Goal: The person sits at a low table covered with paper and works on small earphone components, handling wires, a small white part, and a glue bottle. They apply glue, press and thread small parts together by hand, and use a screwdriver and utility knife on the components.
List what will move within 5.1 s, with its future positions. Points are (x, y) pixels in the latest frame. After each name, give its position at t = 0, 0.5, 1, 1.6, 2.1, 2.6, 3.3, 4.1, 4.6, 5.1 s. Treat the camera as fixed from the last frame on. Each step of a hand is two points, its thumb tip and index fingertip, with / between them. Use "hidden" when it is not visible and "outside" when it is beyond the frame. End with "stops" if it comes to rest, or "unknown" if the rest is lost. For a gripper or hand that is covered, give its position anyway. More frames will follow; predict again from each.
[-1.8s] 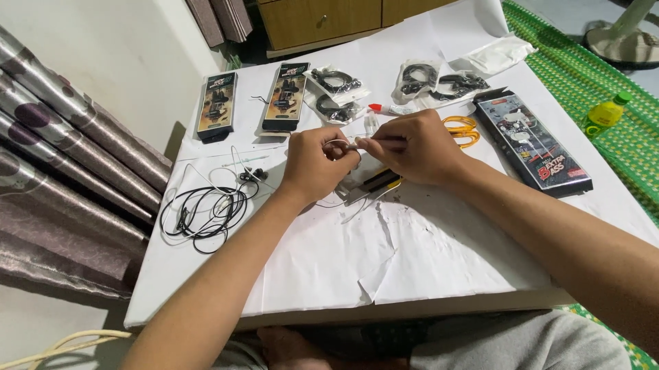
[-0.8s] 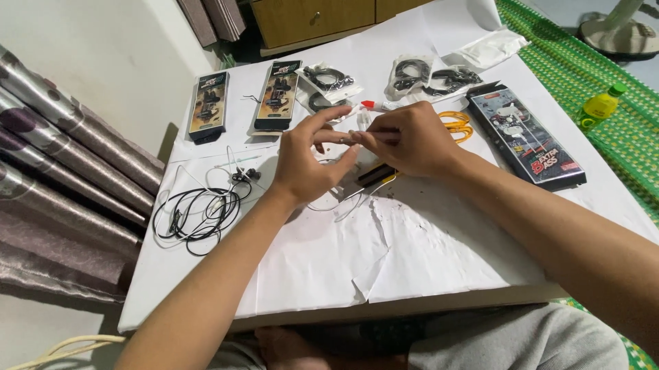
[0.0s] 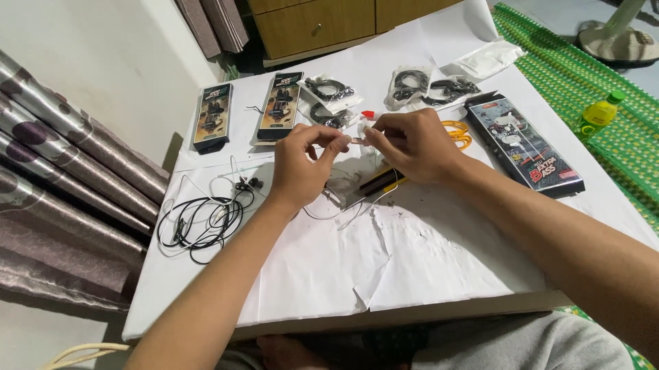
small pink screwdriver: (371, 142) (369, 130) (382, 117) (375, 132) (379, 137) (380, 140) (378, 140) stops
white wired earphones: (344, 142) (340, 137) (343, 165) (348, 145) (349, 146) stops
left hand: (345, 137)/(346, 141) (340, 137)/(345, 144) (343, 167)/(340, 161) (345, 143)/(341, 141) (347, 144)/(344, 141) (352, 141)/(351, 139) (353, 149)/(340, 119) (356, 152)/(342, 120) (352, 149)/(331, 102) (356, 149)/(334, 98)
right hand: (369, 131)/(375, 143) (373, 127)/(385, 139) (386, 106)/(393, 133) (375, 119)/(389, 153) (368, 149)/(372, 149) (368, 150)/(365, 142) (371, 149)/(365, 142) (372, 152)/(363, 144) stops

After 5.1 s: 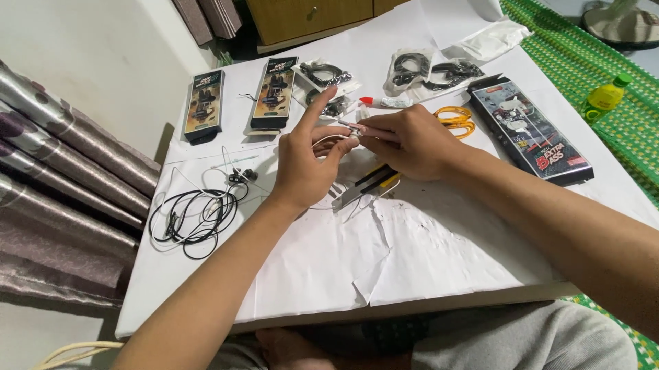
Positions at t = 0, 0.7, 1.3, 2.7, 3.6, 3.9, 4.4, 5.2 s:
left hand: (355, 139)/(332, 85) (351, 133)/(328, 83) (351, 133)/(331, 85) (354, 135)/(332, 85) (353, 133)/(335, 86) (353, 133)/(335, 85) (355, 134)/(337, 87) (353, 137)/(353, 112)

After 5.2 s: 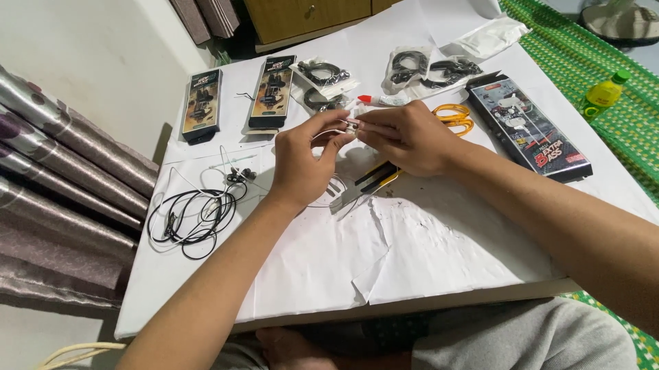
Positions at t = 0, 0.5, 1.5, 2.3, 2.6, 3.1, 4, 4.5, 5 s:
left hand: (351, 135)/(350, 110) (349, 134)/(355, 120) (353, 133)/(345, 117) (347, 132)/(338, 100) (351, 134)/(342, 96) (351, 133)/(343, 95) (347, 129)/(345, 118) (352, 134)/(335, 89) (353, 135)/(338, 93)

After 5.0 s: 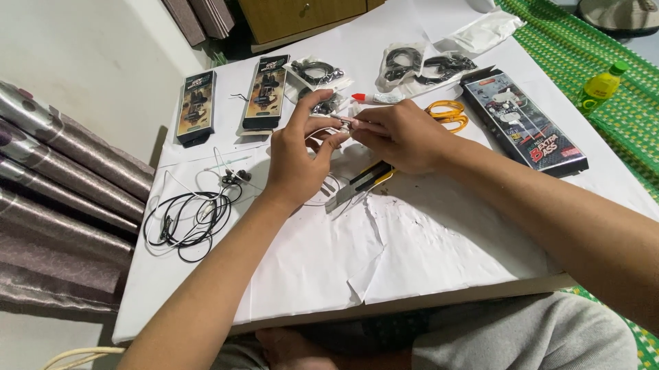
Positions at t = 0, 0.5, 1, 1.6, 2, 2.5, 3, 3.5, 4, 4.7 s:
small pink screwdriver: (366, 125) (368, 127) (368, 128) (364, 131) (363, 131) (373, 89) (369, 105) (360, 107) (352, 124) (351, 126)
white wired earphones: (344, 129) (345, 130) (343, 130) (342, 134) (342, 132) (330, 132) (336, 132) (333, 127) (347, 132) (341, 131)
yellow and black utility knife: (374, 175) (374, 175) (374, 175) (374, 175) (374, 175) (382, 149) (380, 155) (382, 150) (376, 154) (376, 154)
left hand: (347, 133)/(330, 91) (347, 132)/(337, 102) (348, 135)/(340, 113) (347, 138)/(336, 110) (345, 134)/(328, 101) (336, 131)/(326, 99) (340, 136)/(341, 120) (342, 134)/(330, 110) (349, 136)/(331, 93) (347, 139)/(338, 111)
right hand: (364, 135)/(354, 132) (363, 134)/(353, 135) (361, 135)/(353, 135) (363, 140)/(354, 132) (365, 141)/(352, 134) (377, 103)/(381, 107) (372, 118)/(378, 117) (373, 112)/(369, 111) (365, 116)/(357, 122) (361, 123)/(345, 115)

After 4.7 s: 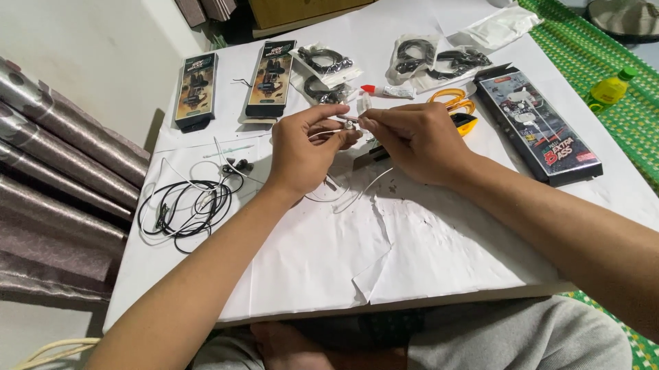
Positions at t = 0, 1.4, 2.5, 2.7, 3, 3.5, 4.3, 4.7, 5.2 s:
small pink screwdriver: (362, 121) (356, 124) (353, 127) (352, 126) (357, 127) (355, 128) (378, 116) (378, 123) (377, 125)
left hand: (356, 135)/(348, 105) (347, 141)/(346, 101) (347, 141)/(340, 93) (345, 139)/(335, 90) (349, 142)/(341, 89) (348, 135)/(333, 91) (358, 131)/(354, 121) (361, 135)/(355, 123) (355, 136)/(353, 126)
right hand: (372, 119)/(356, 110) (369, 128)/(353, 118) (364, 130)/(351, 121) (366, 130)/(355, 120) (368, 129)/(357, 123) (366, 126)/(357, 121) (376, 114)/(369, 109) (374, 122)/(368, 116) (376, 126)/(370, 119)

